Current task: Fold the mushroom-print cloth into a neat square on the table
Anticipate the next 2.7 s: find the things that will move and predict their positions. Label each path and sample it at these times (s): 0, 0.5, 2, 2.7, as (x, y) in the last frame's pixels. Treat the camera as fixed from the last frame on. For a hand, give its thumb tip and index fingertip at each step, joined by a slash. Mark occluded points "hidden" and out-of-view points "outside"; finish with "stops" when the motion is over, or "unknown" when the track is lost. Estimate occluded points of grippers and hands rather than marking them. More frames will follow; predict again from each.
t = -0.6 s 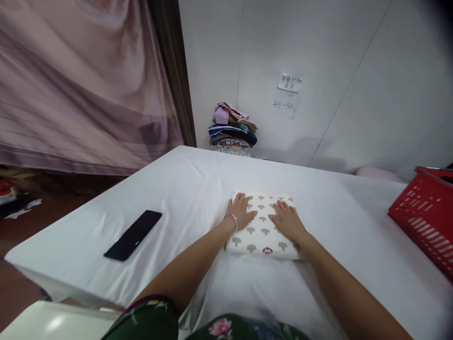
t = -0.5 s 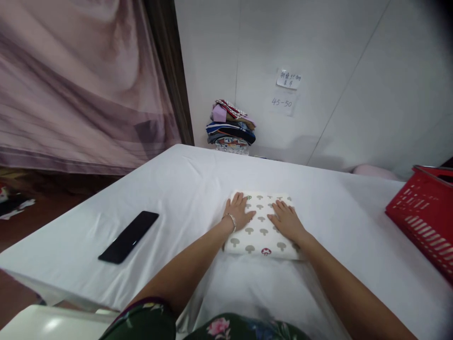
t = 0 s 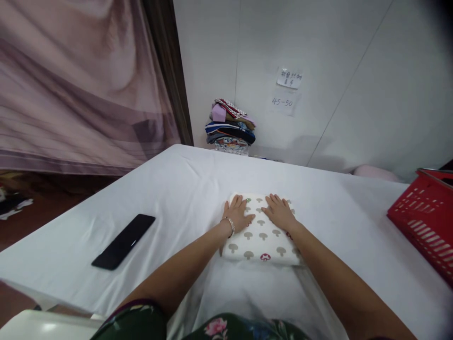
white mushroom-print cloth: (260, 228) (260, 228) (292, 235) (290, 233)
left hand: (254, 215)/(247, 201) (251, 206)/(244, 194) (259, 234)/(259, 237) (255, 212)/(253, 218)
right hand: (264, 208)/(266, 198) (267, 205)/(268, 196) (331, 228)/(332, 225) (318, 235)/(315, 230)

